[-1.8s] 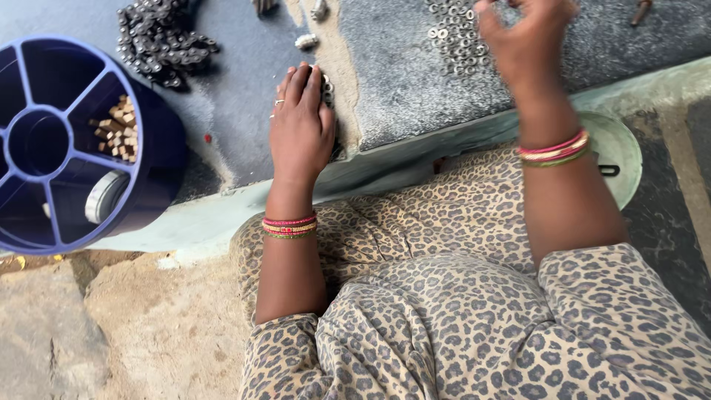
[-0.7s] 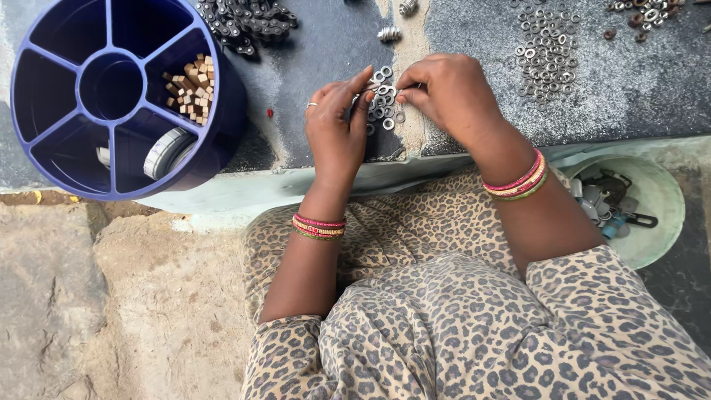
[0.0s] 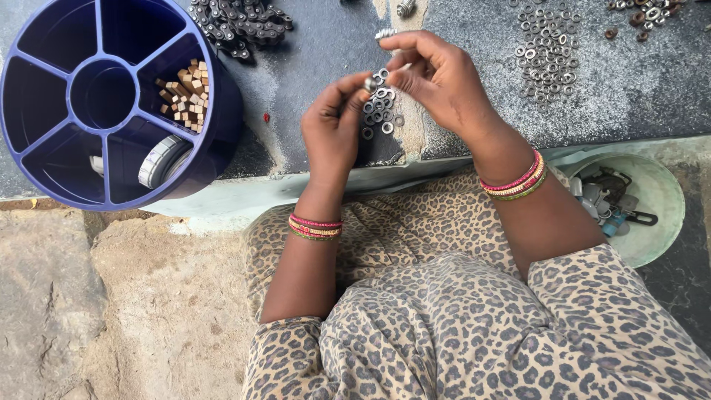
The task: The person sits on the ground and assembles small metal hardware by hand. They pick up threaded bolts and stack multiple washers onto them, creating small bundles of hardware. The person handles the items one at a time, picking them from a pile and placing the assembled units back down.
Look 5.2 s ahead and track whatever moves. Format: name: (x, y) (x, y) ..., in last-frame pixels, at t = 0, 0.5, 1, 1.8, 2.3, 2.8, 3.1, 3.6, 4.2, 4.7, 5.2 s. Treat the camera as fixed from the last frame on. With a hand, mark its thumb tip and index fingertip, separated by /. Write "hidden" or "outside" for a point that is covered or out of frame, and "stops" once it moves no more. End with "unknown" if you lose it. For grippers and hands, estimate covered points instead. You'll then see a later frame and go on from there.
bolt with stacked washers: (370, 84) (340, 72) (376, 87) (376, 85) (375, 86) (379, 89) (380, 88) (383, 91) (385, 92) (374, 93) (339, 80)
small bunch of washers: hidden (382, 101) (388, 80) (390, 74) (398, 76) (388, 82) (385, 86) hidden hidden hidden hidden
left hand: (366, 91)/(363, 73) (345, 80)/(340, 57) (370, 95)/(370, 73) (372, 96)/(369, 72) (372, 95)/(369, 71) (372, 98)/(371, 74) (373, 98)/(373, 72) (378, 100)/(377, 77) (381, 98)/(379, 78) (382, 107)/(369, 69) (348, 87)/(335, 63)
right hand: (383, 87)/(383, 55) (383, 107)/(383, 92) (392, 86)/(394, 79) (393, 79)/(389, 76) (398, 77)/(389, 74) (389, 86)/(383, 73) (389, 87)/(381, 71) (392, 82)/(405, 70) (388, 85)/(397, 77) (381, 93)/(379, 79) (365, 109)/(360, 101)

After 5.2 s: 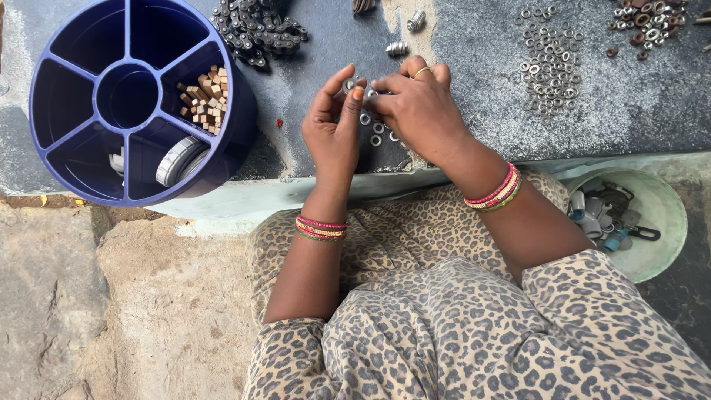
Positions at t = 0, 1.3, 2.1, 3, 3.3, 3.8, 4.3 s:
bolt with stacked washers: (351, 84) (367, 91) (368, 91) (388, 102) (407, 106) (468, 120) (490, 142)
left hand: (359, 91)/(348, 67) (376, 100)/(366, 74) (376, 101)/(365, 75) (399, 113)/(387, 85) (411, 119)/(400, 88) (473, 134)/(467, 110) (498, 151)/(489, 128)
right hand: (375, 113)/(370, 105) (394, 113)/(396, 103) (398, 120)/(403, 101) (397, 99)/(395, 83) (416, 94)/(412, 88) (496, 83)/(493, 74) (609, 74)/(611, 65)

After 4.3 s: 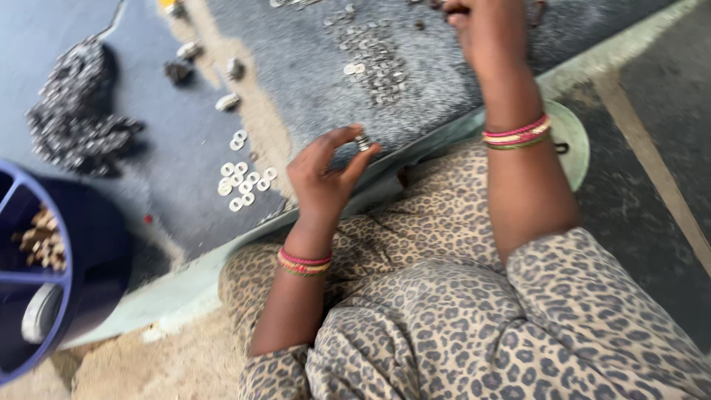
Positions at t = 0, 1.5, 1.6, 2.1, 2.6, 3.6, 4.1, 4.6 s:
bolt with stacked washers: (362, 141) (327, 134) (330, 134) (332, 140) (325, 143) (319, 134) stops
small metal nut: hidden (338, 116) (337, 121) (338, 129) (333, 126) (324, 120) (326, 124) (326, 127)
left hand: (374, 146)/(353, 130) (321, 145)/(314, 128) (320, 146)/(314, 130) (327, 150)/(323, 134) (323, 149)/(318, 135) (323, 145)/(314, 133) stops
right hand: (452, 15)/(449, 7) (350, 121)/(357, 106) (349, 125)/(354, 109) (348, 132)/(342, 121) (325, 138)/(343, 120) (332, 113)/(338, 119) (334, 125)/(335, 123) (330, 118)/(348, 129)

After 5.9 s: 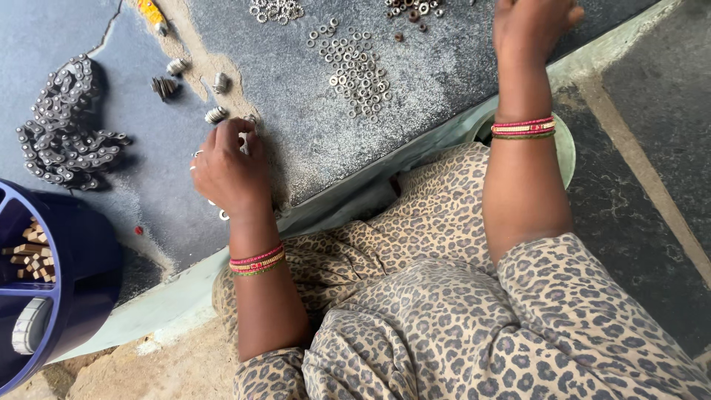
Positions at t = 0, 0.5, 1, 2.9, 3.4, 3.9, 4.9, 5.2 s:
bolt with stacked washers: (243, 140) (218, 103) stops
bolt with stacked washers: hidden hidden (393, 33) hidden hidden hidden (223, 150) (224, 152)
left hand: (250, 134)/(248, 130) (259, 129)/(240, 99) (200, 152)/(196, 133) (283, 172)/(269, 158) (302, 194)/(292, 181) (238, 171)/(228, 160) (226, 160)/(216, 149) (226, 161)/(216, 152)

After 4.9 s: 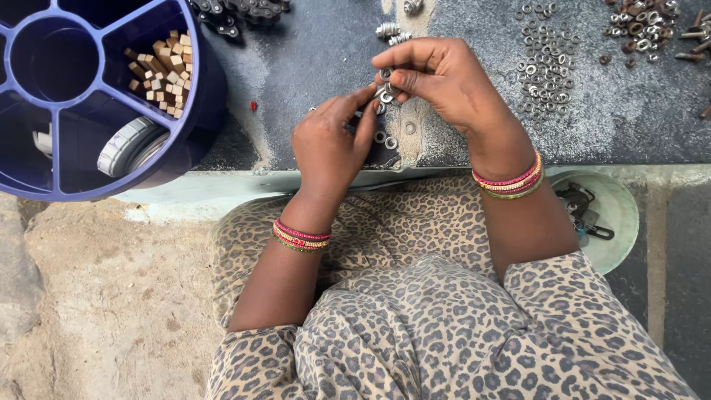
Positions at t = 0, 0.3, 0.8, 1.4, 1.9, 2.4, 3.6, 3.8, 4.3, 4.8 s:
bolt with stacked washers: (379, 92) (379, 95) (371, 90) (374, 86) (366, 89) (365, 99) (361, 95) (367, 99) (361, 92) (363, 92)
small bunch of washers: (386, 74) (386, 71) (388, 62) (378, 81) (371, 87) (367, 101) hidden hidden hidden hidden
left hand: (375, 103)/(372, 88) (374, 105)/(371, 91) (367, 100)/(364, 86) (369, 99)/(363, 81) (370, 100)/(361, 69) (370, 104)/(362, 81) (367, 106)/(357, 81) (374, 111)/(362, 87) (367, 103)/(357, 78) (369, 105)/(359, 80)
right hand: (389, 78)/(378, 64) (390, 77)/(379, 60) (394, 64)/(385, 49) (389, 78)/(375, 65) (374, 91)/(378, 85) (377, 104)/(374, 94) (399, 111)/(407, 97) (386, 99)/(390, 89) (388, 89)/(383, 77) (386, 108)/(387, 93)

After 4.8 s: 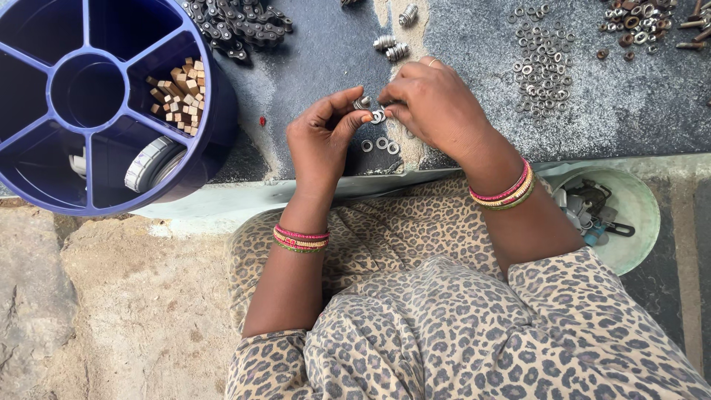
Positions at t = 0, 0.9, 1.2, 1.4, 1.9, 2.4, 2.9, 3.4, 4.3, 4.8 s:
bolt with stacked washers: (362, 102) (358, 100) (359, 100) (359, 102) (360, 101) (361, 101) (363, 102) (352, 97) (369, 110) (378, 125)
silver flat washer: (377, 116) (377, 116) (381, 117) (375, 98) hidden hidden hidden hidden hidden hidden
left hand: (368, 114)/(357, 92) (363, 110)/(353, 87) (363, 109)/(352, 88) (364, 111)/(353, 89) (365, 113)/(355, 90) (368, 113)/(357, 91) (370, 114)/(360, 90) (358, 108)/(346, 85) (372, 119)/(359, 101) (387, 138)/(371, 98)
right hand: (385, 116)/(385, 101) (372, 101)/(384, 91) (379, 127)/(386, 114) (377, 97)/(380, 88) (408, 139)/(406, 123) (395, 156)/(390, 137) (393, 156)/(384, 142) (374, 151)/(369, 142) (378, 109)/(372, 96) (389, 123)/(390, 111)

